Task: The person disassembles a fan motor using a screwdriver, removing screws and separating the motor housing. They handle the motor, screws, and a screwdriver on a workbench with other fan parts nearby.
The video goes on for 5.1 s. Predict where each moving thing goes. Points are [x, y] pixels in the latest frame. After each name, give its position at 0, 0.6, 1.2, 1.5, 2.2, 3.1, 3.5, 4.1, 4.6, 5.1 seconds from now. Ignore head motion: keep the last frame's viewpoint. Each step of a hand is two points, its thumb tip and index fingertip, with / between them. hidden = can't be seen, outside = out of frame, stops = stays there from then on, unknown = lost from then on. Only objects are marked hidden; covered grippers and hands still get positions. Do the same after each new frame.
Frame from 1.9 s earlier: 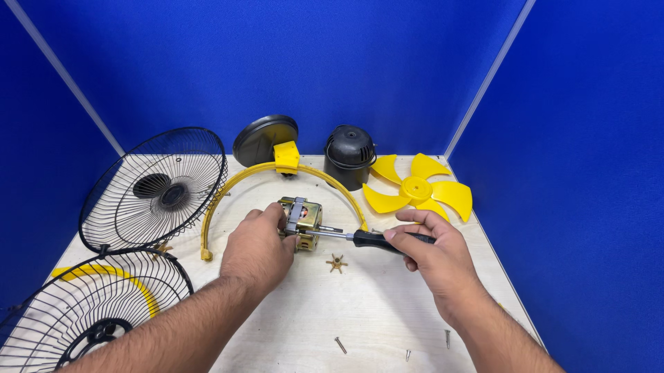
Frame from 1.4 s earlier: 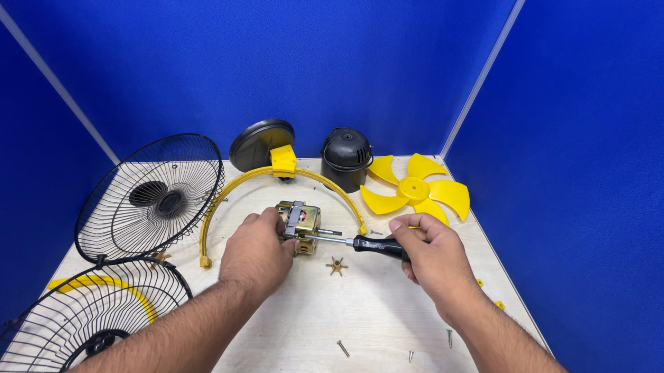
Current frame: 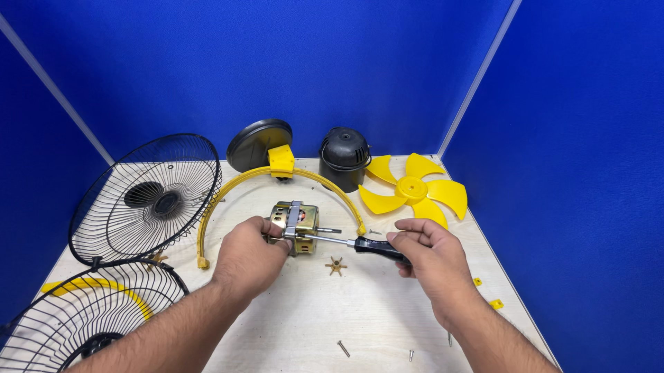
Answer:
left hand: [287, 245]/[279, 240] [281, 239]/[280, 242] [278, 234]/[278, 245] [277, 237]/[278, 248] [281, 234]/[279, 246] stops
right hand: [391, 235]/[393, 229] [400, 238]/[404, 226] [403, 235]/[402, 234] [401, 240]/[404, 226] [409, 229]/[401, 236] [404, 235]/[397, 242] [400, 232]/[392, 242] [406, 221]/[398, 228] [400, 223]/[399, 239] [404, 226]/[411, 212]

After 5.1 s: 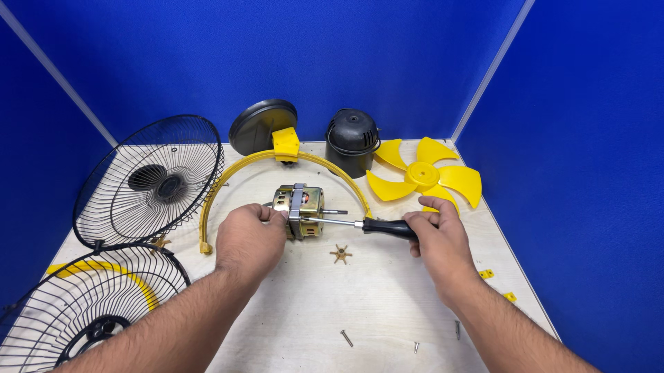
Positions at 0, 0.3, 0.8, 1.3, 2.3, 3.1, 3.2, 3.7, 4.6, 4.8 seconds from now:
black-handled screwdriver: [367, 225] [367, 227] [368, 223] [368, 225] [371, 225] [385, 231] [385, 231] [382, 233] [385, 240] [391, 227]
long silver motor bolt: hidden hidden hidden hidden hidden hidden hidden hidden [322, 230] [309, 226]
left hand: [282, 216]/[279, 228] [281, 217]/[279, 227] [282, 216]/[281, 231] [281, 217]/[281, 230] [270, 214]/[267, 220] [288, 220]/[286, 218] [293, 225]/[296, 223] [317, 235]/[310, 223] [326, 238]/[327, 233] [317, 233]/[317, 227]
right hand: [408, 213]/[416, 199] [414, 212]/[416, 195] [413, 207]/[417, 209] [407, 204]/[411, 202] [408, 220]/[415, 209] [427, 231]/[433, 220] [427, 231]/[433, 219] [426, 235]/[430, 223] [430, 237]/[432, 223] [437, 230]/[435, 220]

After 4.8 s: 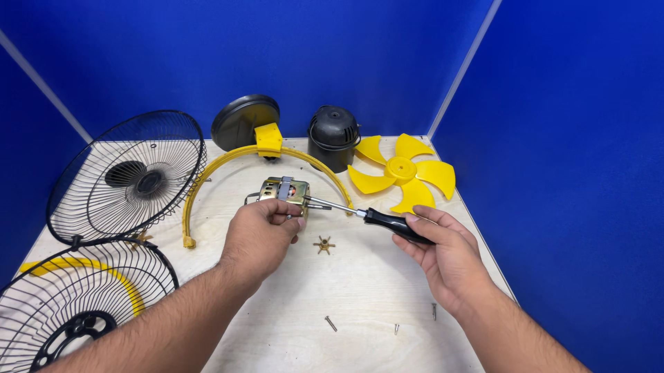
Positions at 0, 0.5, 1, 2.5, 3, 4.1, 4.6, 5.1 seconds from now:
black-handled screwdriver: [371, 217] [375, 210] [367, 226] [354, 258] stops
long silver motor bolt: [292, 217] [277, 218] [276, 224] [384, 246] hidden hidden hidden [439, 238]
left hand: [300, 222]/[300, 218] [286, 225]/[284, 216] [284, 232]/[283, 224] [383, 258]/[385, 243] [402, 233]/[400, 227] [410, 217]/[404, 223] [370, 222]/[367, 224] [292, 212]/[292, 212]
right hand: [414, 217]/[413, 209] [409, 219]/[407, 225] [394, 237]/[399, 240] [393, 251]/[389, 260] [444, 234]/[443, 238] [451, 238]/[452, 239] [423, 227]/[425, 224] [350, 221]/[351, 217]

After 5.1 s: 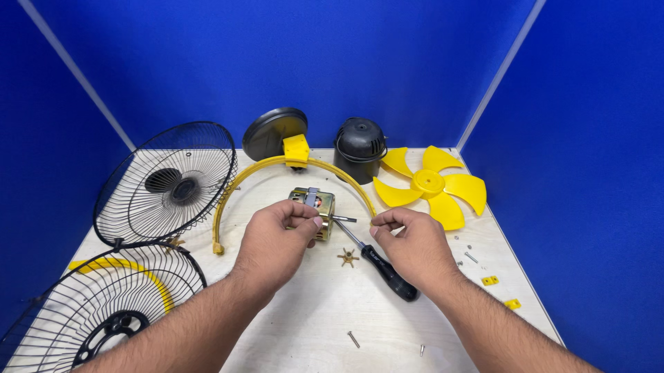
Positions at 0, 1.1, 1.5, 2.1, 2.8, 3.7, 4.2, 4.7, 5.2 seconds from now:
brass-colored fan motor: [311, 211] [306, 205] [303, 200] [290, 210] [288, 207] [293, 207] stops
black-handled screwdriver: [370, 254] [370, 254] [370, 254] [370, 254] [365, 256] [352, 233] [342, 243] [341, 247] [345, 239]
left hand: [317, 222]/[317, 222] [294, 224]/[275, 197] [291, 195]/[273, 202] [274, 200]/[256, 210] [297, 215]/[258, 200] [306, 228]/[266, 193] [301, 228]/[269, 204] stops
right hand: [374, 233]/[375, 229] [316, 226]/[332, 181] [322, 196]/[326, 188] [312, 206]/[313, 197] [357, 253]/[368, 241] [360, 242]/[361, 236] [349, 249]/[347, 247] [356, 247]/[343, 257] [345, 255]/[347, 232]

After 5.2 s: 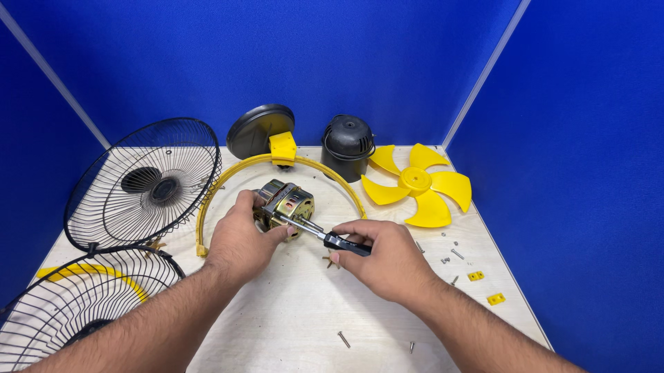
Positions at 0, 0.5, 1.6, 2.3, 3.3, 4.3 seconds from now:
right hand: [334, 258]/[336, 234] [347, 242]/[338, 252] [349, 240]/[335, 260] [343, 250]/[335, 254] [363, 225]/[362, 234] [357, 244]/[365, 236]

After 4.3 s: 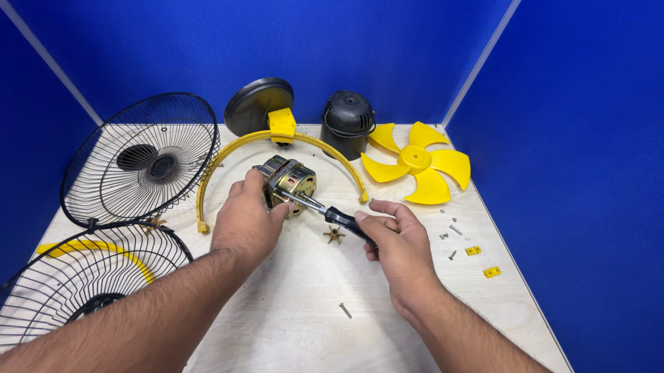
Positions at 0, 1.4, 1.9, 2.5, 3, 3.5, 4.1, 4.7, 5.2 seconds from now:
brass-colored fan motor: [287, 185] [291, 182] [289, 185] [287, 186] [286, 187] [284, 188] [285, 190] [288, 191] [292, 198]
black-handled screwdriver: [334, 216] [335, 211] [336, 218] [352, 209] [357, 200] [357, 201] [358, 200] [359, 208] [362, 211]
left hand: [285, 208]/[261, 182] [289, 206]/[263, 181] [293, 208]/[265, 190] [270, 197]/[258, 156] [272, 201]/[262, 173] [276, 201]/[268, 167] [278, 202]/[273, 170] [279, 201]/[276, 167] [284, 208]/[278, 176]
right hand: [360, 217]/[368, 210] [366, 207]/[368, 205] [357, 223]/[366, 215] [383, 205]/[388, 209] [397, 187]/[396, 195] [401, 191]/[396, 188] [398, 186]/[398, 180] [398, 187]/[392, 197] [400, 198]/[395, 190]

